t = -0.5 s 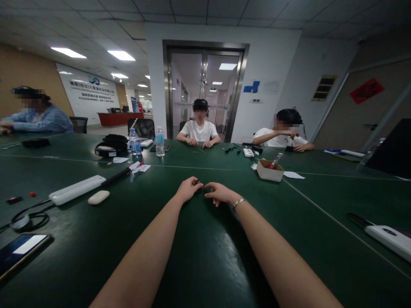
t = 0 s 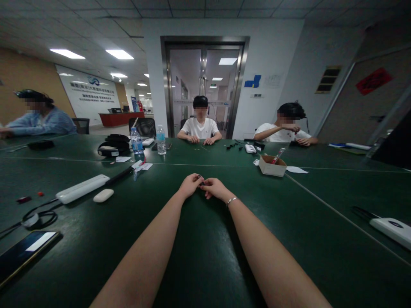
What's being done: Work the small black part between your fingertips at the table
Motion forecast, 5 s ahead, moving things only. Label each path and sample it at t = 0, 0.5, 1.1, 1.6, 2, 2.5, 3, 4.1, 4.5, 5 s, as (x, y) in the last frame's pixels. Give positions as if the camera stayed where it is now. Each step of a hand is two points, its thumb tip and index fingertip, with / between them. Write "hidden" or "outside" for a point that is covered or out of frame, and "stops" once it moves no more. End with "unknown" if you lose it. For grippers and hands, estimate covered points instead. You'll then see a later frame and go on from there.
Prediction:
left hand: (224, 182)/(223, 183) (223, 184)/(222, 181) (221, 181)/(221, 183) (220, 179)/(219, 188) (217, 178)/(215, 190) (217, 178)/(214, 191) (218, 179)/(217, 189) (220, 183)/(220, 182) stops
right hand: (220, 191)/(221, 189) (225, 184)/(227, 181) (227, 184)/(228, 180) (227, 184)/(227, 181) (226, 187)/(226, 182) (224, 188)/(225, 183) (225, 183)/(225, 184) stops

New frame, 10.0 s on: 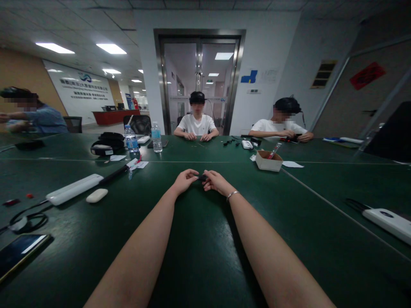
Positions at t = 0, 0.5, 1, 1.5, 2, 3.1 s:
right hand: (223, 177)/(223, 179) (222, 187)/(221, 181) (222, 187)/(222, 181) (222, 188)/(222, 181) (222, 188)/(222, 181) (218, 189)/(220, 184)

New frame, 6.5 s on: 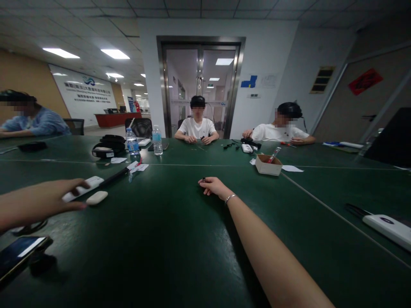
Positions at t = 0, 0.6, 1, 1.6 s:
left hand: (124, 200)/(123, 190) (221, 185)/(225, 181) (217, 188)/(219, 188) (217, 186)/(217, 188)

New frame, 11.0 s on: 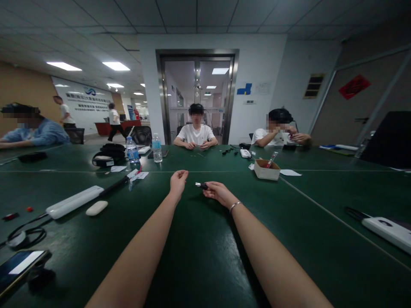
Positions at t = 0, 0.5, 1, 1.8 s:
left hand: (207, 174)/(206, 176) (216, 185)/(216, 188) (218, 190)/(217, 191) (219, 190)/(218, 188)

